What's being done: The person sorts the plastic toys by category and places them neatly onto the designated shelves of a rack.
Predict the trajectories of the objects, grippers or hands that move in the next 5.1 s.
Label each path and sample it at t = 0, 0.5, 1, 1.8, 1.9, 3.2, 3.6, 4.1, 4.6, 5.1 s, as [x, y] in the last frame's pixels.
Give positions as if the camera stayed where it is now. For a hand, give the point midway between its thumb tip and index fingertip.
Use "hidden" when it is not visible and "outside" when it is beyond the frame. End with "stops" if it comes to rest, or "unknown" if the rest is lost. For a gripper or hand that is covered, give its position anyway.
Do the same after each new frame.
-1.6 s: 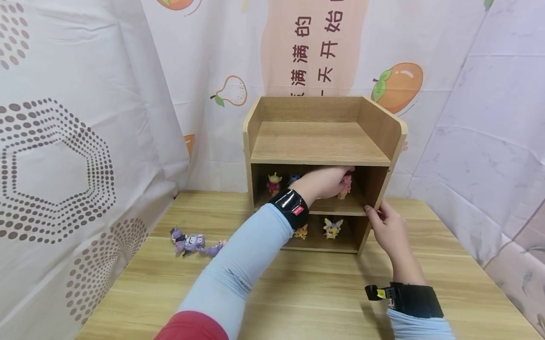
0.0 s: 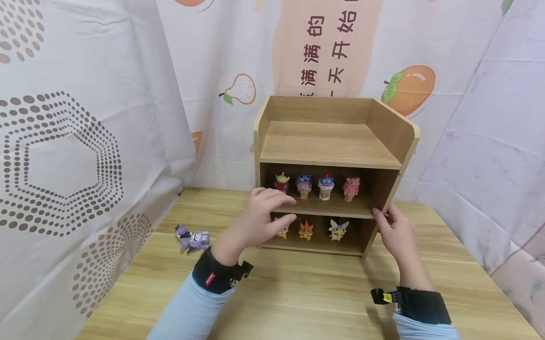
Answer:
left hand: [300, 212] [250, 203] [206, 199] [189, 218] [187, 220] [182, 231] [182, 234] stops

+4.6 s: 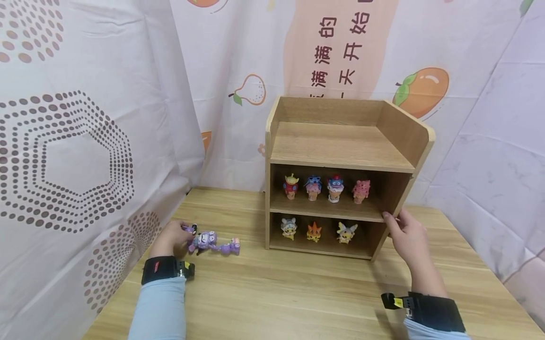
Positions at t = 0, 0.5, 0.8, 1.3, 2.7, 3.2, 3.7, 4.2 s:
small purple and black Kuromi figurine: [190, 229] [190, 226] [191, 219] [198, 199] [225, 194] [251, 206] [274, 222] [283, 223]
left hand: [191, 234] [194, 232] [196, 223] [203, 203] [234, 196] [259, 210] [282, 226] [291, 227]

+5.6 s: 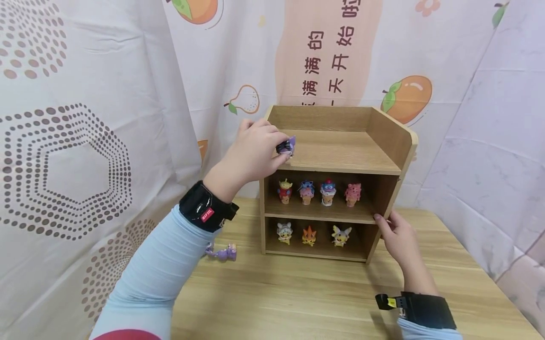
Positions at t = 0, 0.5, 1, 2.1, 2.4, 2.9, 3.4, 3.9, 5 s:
left hand: [294, 148] [288, 144] [291, 147] [293, 148] [294, 148] [295, 144] [282, 147] [261, 167] [228, 192]

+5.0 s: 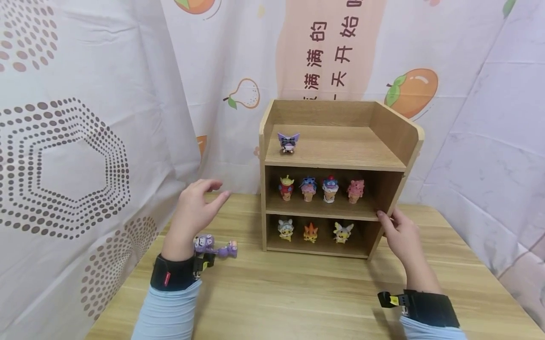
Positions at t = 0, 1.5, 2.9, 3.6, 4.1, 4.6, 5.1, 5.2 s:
large purple bunny-eared Kuromi figurine: [204, 244] [204, 244] [205, 244] [209, 245] [208, 239] [207, 237] [205, 227] [205, 226]
left hand: [228, 190] [203, 220] [203, 243] [209, 247] [210, 242] [210, 238] [209, 229] [208, 228]

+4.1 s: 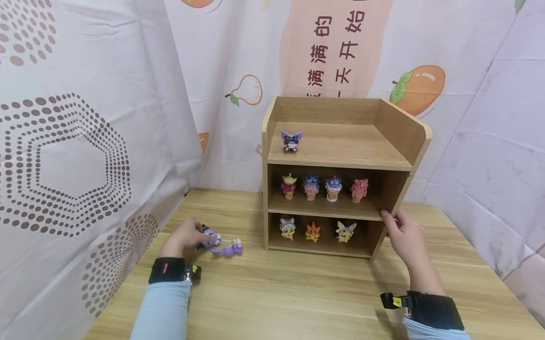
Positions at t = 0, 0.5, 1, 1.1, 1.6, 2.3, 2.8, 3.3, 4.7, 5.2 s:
large purple bunny-eared Kuromi figurine: [209, 238] [208, 235] [206, 226] [206, 225] [205, 218] [205, 208] [209, 203] [216, 200] [243, 211] [251, 217]
left hand: [211, 240] [212, 237] [210, 227] [209, 226] [208, 219] [210, 210] [215, 205] [221, 202] [251, 214] [260, 219]

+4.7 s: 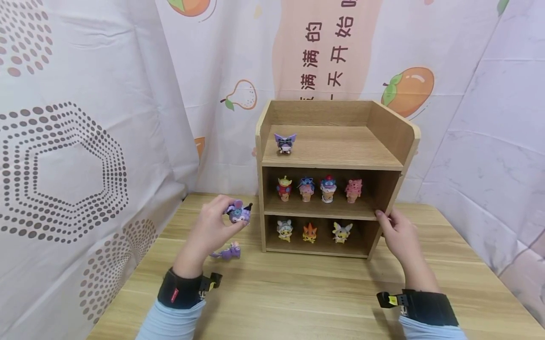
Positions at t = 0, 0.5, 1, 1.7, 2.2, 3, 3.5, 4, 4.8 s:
large purple bunny-eared Kuromi figurine: [238, 213] [247, 219] [261, 225] [289, 211] [309, 175] [330, 134] stops
left hand: [247, 216] [255, 221] [270, 229] [298, 212] [319, 173] [340, 132] [336, 132] stops

